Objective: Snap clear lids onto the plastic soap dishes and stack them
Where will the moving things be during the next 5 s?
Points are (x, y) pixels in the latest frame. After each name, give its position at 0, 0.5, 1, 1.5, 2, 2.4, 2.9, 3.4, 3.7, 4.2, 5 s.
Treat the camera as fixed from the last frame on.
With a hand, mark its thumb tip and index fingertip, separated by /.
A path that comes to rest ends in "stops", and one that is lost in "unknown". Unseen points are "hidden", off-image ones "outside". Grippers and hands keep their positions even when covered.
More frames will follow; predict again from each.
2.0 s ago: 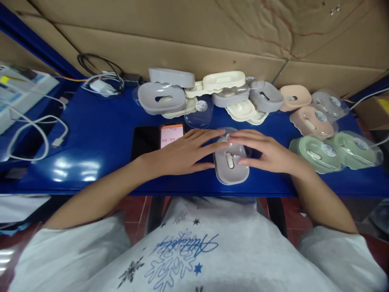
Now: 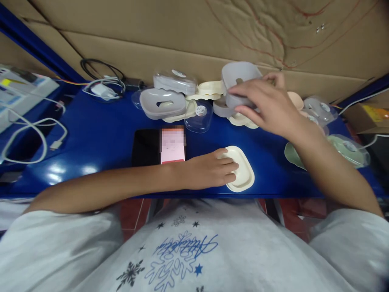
grey soap dish tray: (241, 83) (223, 83) stops
cream soap dish base: (238, 169) (204, 82) (196, 71) (186, 71) stops
clear plastic lid: hidden hidden (305, 151) (254, 141) (251, 83) (234, 77) (231, 80) stops
green soap dish tray: (297, 155) (297, 155) (301, 152) (251, 146) (244, 146) (244, 146) (242, 145) (247, 121) (209, 58) (215, 63) (215, 63)
cream soap dish base: hidden hidden hidden hidden hidden hidden hidden (240, 151) (231, 155) (183, 70) (149, 72)
left hand: (228, 173)/(231, 177) (205, 111)/(200, 107) (196, 78)/(192, 68) (206, 137)/(216, 128) (216, 160)/(225, 155) (215, 160)/(221, 155) (216, 160)/(222, 155) (219, 168)/(232, 159) (215, 169)/(221, 162) (167, 100)/(165, 84) (146, 95)/(140, 76)
right hand: (236, 111)/(228, 96) (259, 91)/(253, 77) (283, 155)/(284, 140) (255, 160)/(244, 138) (244, 102)/(248, 74) (239, 84)/(241, 63) (240, 163)/(235, 151) (252, 136)/(244, 123) (212, 67)/(204, 61) (265, 109)/(259, 94) (267, 117)/(270, 101)

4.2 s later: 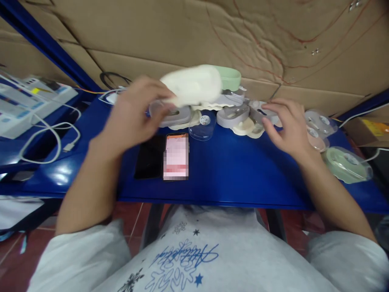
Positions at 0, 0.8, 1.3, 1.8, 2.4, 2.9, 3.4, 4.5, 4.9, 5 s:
cream soap dish base: (191, 86) (159, 84) (157, 84) stops
clear plastic lid: (315, 136) (315, 136) (292, 142) (274, 147) (278, 127) (256, 95) (251, 100) stops
peach soap dish tray: (315, 141) (315, 141) (303, 143) (271, 151) (257, 162) (257, 162) (252, 159) (235, 71) (250, 78) (252, 82)
cream soap dish base: hidden hidden hidden hidden hidden hidden hidden (234, 161) (174, 38) (183, 47)
left hand: (174, 110)/(174, 97) (155, 104)/(151, 87) (155, 102)/(148, 87) (151, 102)/(158, 77) (215, 171)/(222, 169) (213, 168)/(217, 167) (211, 167)/(216, 165) (219, 173)/(220, 172) (168, 78)/(163, 65) (173, 74)/(168, 64)
right hand: (265, 121)/(259, 107) (268, 128)/(270, 112) (281, 132)/(297, 112) (265, 157)/(260, 135) (273, 147)/(275, 113) (252, 111)/(256, 85) (250, 175)/(252, 164) (242, 78)/(240, 67) (252, 87)/(252, 71) (253, 87)/(252, 76)

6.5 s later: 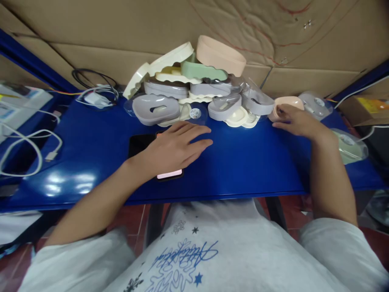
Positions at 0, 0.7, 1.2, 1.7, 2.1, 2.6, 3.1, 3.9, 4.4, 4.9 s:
clear plastic lid: (351, 146) (311, 146) (293, 147) (306, 93) (274, 89) (283, 96) stops
green soap dish tray: (348, 149) (306, 150) (289, 150) (276, 143) (276, 143) (274, 142) (282, 80) (256, 83) stops
clear plastic lid: (317, 105) (317, 105) (317, 105) (317, 105) (317, 105) (317, 105) (313, 103) (309, 102) (315, 103) (298, 92)
left hand: (203, 147)/(211, 144) (204, 153)/(207, 152) (209, 159)/(210, 159) (209, 162)/(210, 161) (208, 162)/(208, 161) stops

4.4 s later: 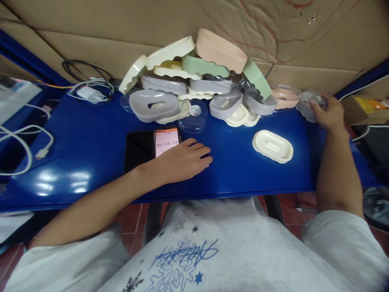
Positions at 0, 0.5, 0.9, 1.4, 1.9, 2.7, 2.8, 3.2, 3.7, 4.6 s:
cream soap dish base: (273, 146) (273, 146) (273, 146) (273, 146) (273, 146) (273, 146) (273, 146) (271, 145) (291, 67) (275, 80)
clear plastic lid: (314, 101) (299, 90) (280, 75) (284, 88) (283, 88) (289, 95) stops

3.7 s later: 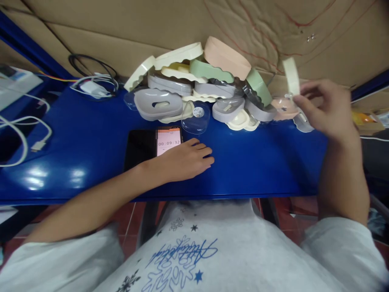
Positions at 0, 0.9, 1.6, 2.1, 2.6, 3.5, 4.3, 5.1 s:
cream soap dish base: (292, 78) (291, 99) stops
grey soap dish tray: (303, 122) (305, 115) (278, 50) (257, 61) (268, 79) (269, 86) stops
cream soap dish base: hidden (299, 124) (299, 124) (299, 124) (299, 124) (312, 118) (266, 59) (281, 88)
left hand: (208, 163)/(206, 163) (207, 163)/(205, 163) (207, 163)/(206, 163) (207, 163)/(205, 163) (207, 163)/(205, 163) (207, 164)/(206, 163) (206, 157)/(206, 155) (204, 148)/(209, 134)
right hand: (293, 100)/(294, 93) (296, 119)/(302, 113) (282, 69)/(279, 58) (273, 67)/(270, 57) (274, 78)/(269, 79) (303, 116)/(313, 119) (277, 72)/(277, 54) (252, 127)/(251, 112)

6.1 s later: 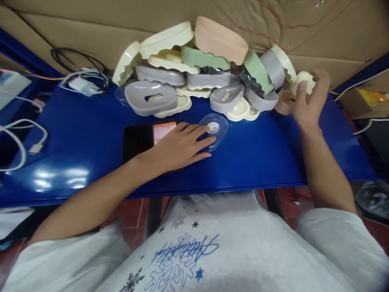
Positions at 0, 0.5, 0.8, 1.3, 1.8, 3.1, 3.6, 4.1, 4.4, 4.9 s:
clear plastic lid: (213, 131) (219, 148) (220, 147) (219, 147) (218, 151) (207, 114) stops
grey soap dish tray: (227, 98) (227, 98) (230, 103) (233, 109) (232, 115) (229, 155) (216, 144) (216, 138) stops
cream soap dish base: (238, 109) (238, 109) (242, 115) (245, 122) (241, 133) (241, 133) (243, 126) (240, 154) (237, 175) (226, 170)
left hand: (208, 152)/(213, 140) (210, 160)/(212, 156) (209, 159)/(212, 156) (209, 159)/(212, 156) (209, 167)/(211, 158) (215, 179)/(211, 166) (207, 157)/(203, 147) (209, 151)/(203, 142) (217, 159)/(215, 148) (215, 185)/(210, 175)
right hand: (305, 83)/(308, 71) (235, 131)/(225, 120) (235, 130)/(229, 119) (236, 128)/(233, 117) (237, 133)/(233, 119) (222, 179)/(216, 174) (243, 141)/(242, 135) unknown

